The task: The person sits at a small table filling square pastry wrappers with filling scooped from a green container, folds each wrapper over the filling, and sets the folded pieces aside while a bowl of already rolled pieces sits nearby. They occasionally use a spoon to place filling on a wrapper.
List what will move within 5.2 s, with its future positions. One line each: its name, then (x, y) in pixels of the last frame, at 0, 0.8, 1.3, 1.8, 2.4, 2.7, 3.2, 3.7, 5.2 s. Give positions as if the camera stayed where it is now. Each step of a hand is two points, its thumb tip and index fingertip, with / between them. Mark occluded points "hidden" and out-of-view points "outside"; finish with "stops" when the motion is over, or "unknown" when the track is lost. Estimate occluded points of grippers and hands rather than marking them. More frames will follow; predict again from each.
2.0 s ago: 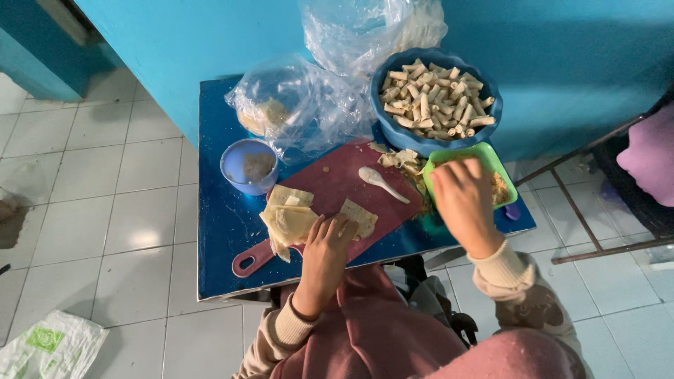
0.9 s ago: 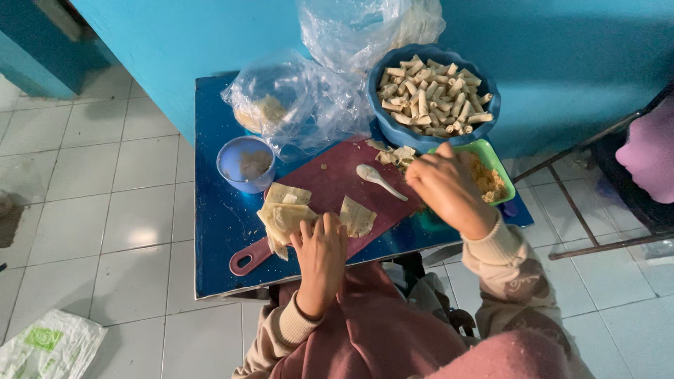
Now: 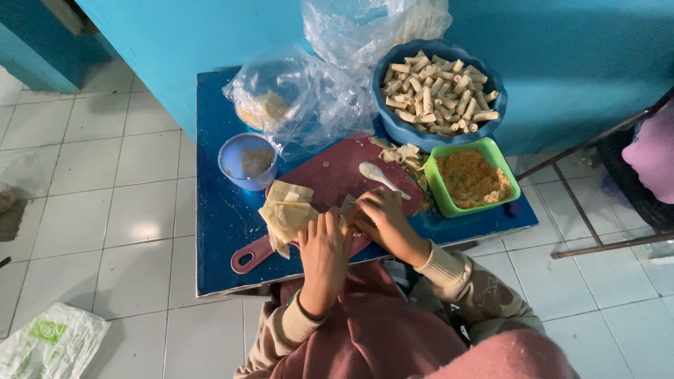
square pastry wrapper: (351, 212) (358, 215) (355, 216) (352, 214) (353, 209) (352, 207) (352, 207) (351, 204) (347, 198)
left hand: (350, 231)/(337, 210) (347, 236)/(352, 219) (352, 227)/(345, 221) (352, 241)/(350, 224) (354, 223)/(342, 220) (349, 217)/(349, 213) (351, 222)/(345, 218) (347, 213)/(345, 199) (337, 216)/(335, 191)
right hand: (353, 224)/(351, 217) (372, 214)/(375, 208) (366, 220)/(362, 213) (363, 226)/(358, 217) (361, 219)/(359, 213) (360, 216)/(361, 207) (363, 225)/(359, 212) (364, 216)/(357, 203) (360, 209)/(352, 196)

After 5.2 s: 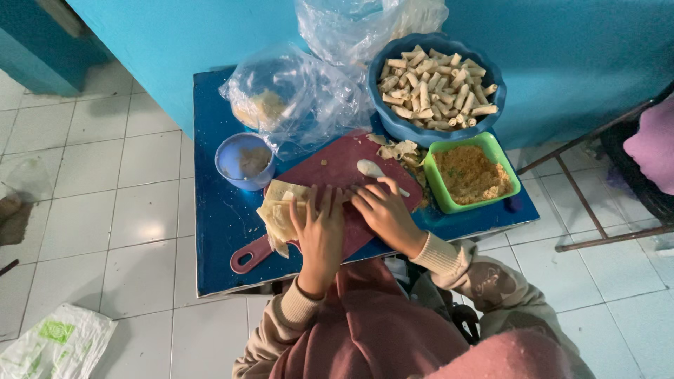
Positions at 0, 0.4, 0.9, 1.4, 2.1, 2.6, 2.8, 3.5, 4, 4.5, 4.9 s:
white plastic spoon: (376, 173) (376, 173) (376, 173) (376, 173) (371, 171) (374, 171) (374, 171) (376, 165) (367, 181) (363, 181) (359, 192)
square pastry wrapper: (348, 196) (343, 193) (343, 193) (348, 201) (425, 124) stops
square pastry wrapper: hidden hidden hidden hidden (331, 205) (332, 209) (327, 206) (348, 192) (357, 205) stops
stack of pastry wrappers: (279, 217) (301, 218) (298, 217) (296, 219) (282, 220) stops
left hand: (337, 214)/(335, 189) (290, 210)/(284, 188) (279, 211)/(271, 204) (277, 209)/(273, 202) (315, 194)/(308, 186) (339, 221)/(334, 199) (332, 221)/(329, 201) (348, 191)/(344, 195) (346, 227)/(349, 213) (353, 232)/(360, 211) (353, 231)/(360, 211)
right hand: (360, 207)/(352, 193) (357, 198)/(344, 183) (357, 197)/(344, 191) (356, 206)/(352, 199) (384, 179)/(379, 164) (387, 180)/(387, 164) (385, 183)/(385, 170) (385, 180)/(389, 172) (382, 190)/(375, 180) (374, 194)/(364, 183) (386, 209)/(365, 193)

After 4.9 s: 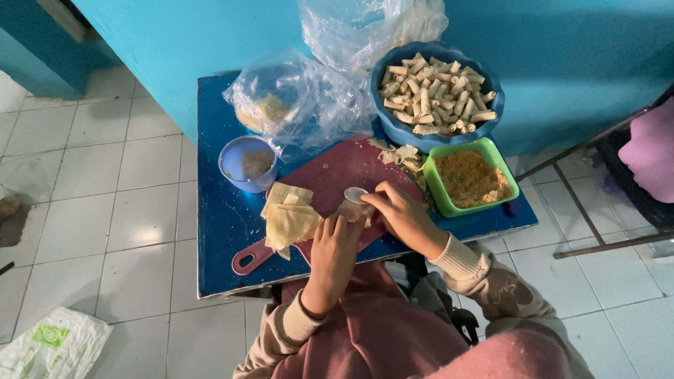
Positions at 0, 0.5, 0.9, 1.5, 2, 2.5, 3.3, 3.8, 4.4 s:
white plastic spoon: (359, 196) (371, 171) (380, 177) stops
left hand: (353, 235)/(360, 214) (354, 234)/(360, 215) (348, 232)/(351, 215) (342, 216)/(333, 210) (349, 216)/(342, 202) (352, 220)/(339, 199) (350, 222)/(349, 216) (351, 223)/(356, 210) (350, 223)/(354, 212)
right hand: (385, 213)/(365, 197) (379, 185)/(382, 175) (394, 198)/(402, 195) (452, 187)/(452, 183) (420, 180)/(425, 182) (358, 216)/(353, 205) (371, 212)/(372, 202) (375, 211)/(379, 200) (365, 212)/(360, 203)

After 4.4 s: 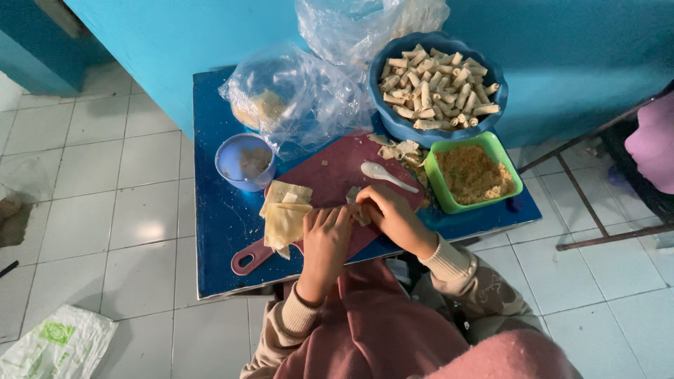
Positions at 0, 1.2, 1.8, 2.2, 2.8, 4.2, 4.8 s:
square pastry wrapper: (358, 206) (354, 197) (352, 196) (352, 193) (346, 190) (380, 182) (354, 201)
stack of pastry wrappers: (283, 220) (283, 220) (283, 220) (283, 220) (283, 220) (301, 219) (303, 222)
left hand: (350, 220)/(355, 208) (351, 202)/(347, 198) (350, 207)/(351, 195) (346, 209)/(348, 191) (327, 205)/(324, 175) (285, 215)/(279, 212) (289, 210)/(283, 205)
right hand: (366, 208)/(360, 199) (362, 205)/(362, 194) (366, 203)/(361, 195) (366, 208)/(357, 190) (361, 197)/(348, 175) (386, 183)/(373, 177) (363, 205)/(360, 200)

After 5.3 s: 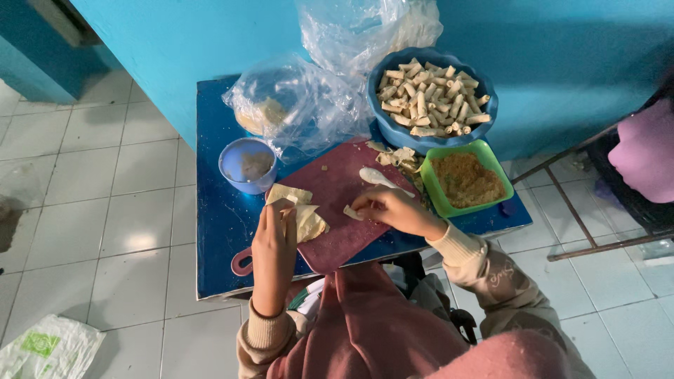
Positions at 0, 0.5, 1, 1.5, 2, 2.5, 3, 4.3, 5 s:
white plastic spoon: (380, 180) (380, 180) (373, 178) (357, 190) (357, 199) (349, 204) (357, 193) (376, 185) (376, 185)
square pastry wrapper: (354, 213) (392, 160) hidden hidden hidden hidden hidden hidden hidden
square pastry wrapper: (303, 216) (352, 218) (359, 212) (358, 212) (359, 215) (360, 218) (359, 213) stops
stack of pastry wrappers: (305, 225) (284, 223) stops
left hand: (292, 214)/(287, 208) (344, 210)/(343, 203) (343, 221)/(345, 198) (343, 235)/(352, 216) (343, 234)/(350, 217) (343, 236)/(352, 217) (341, 238)/(352, 220) (343, 239)/(350, 224) (335, 226)/(325, 213)
right hand: (360, 216)/(355, 210) (403, 160)/(393, 153) (385, 185)/(379, 169) (371, 195)/(367, 189) (378, 207)/(364, 199) (372, 213)/(357, 204) (374, 199)/(360, 195) (443, 189)/(460, 193) (452, 185)/(453, 189)

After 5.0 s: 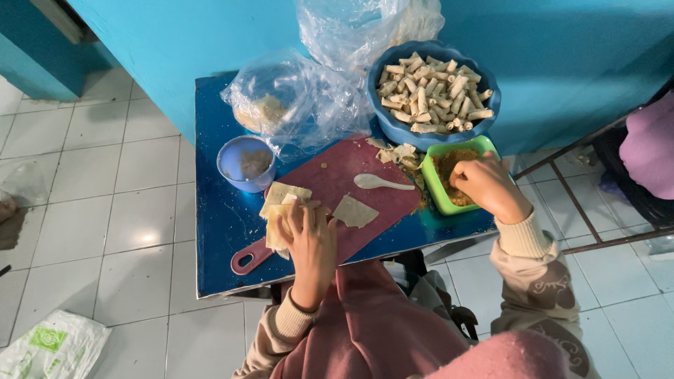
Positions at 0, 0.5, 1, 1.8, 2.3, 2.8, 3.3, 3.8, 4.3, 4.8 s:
left hand: (335, 223)/(325, 211) (334, 215)/(326, 210) (337, 213)/(331, 209) (343, 222)/(338, 211) (343, 224)/(339, 209) (344, 224)/(340, 211) (339, 230)/(343, 215) (339, 235)/(347, 219) (344, 223)/(341, 210) (344, 210)/(340, 206)
right hand: (454, 181)/(455, 185) (383, 191)/(386, 193) (350, 223)/(346, 213) (367, 216)/(370, 207) (356, 218)/(360, 202) (359, 224)/(352, 212) (358, 228)/(355, 215) (354, 235)/(350, 210) (353, 221)/(351, 210) (353, 210)/(354, 202)

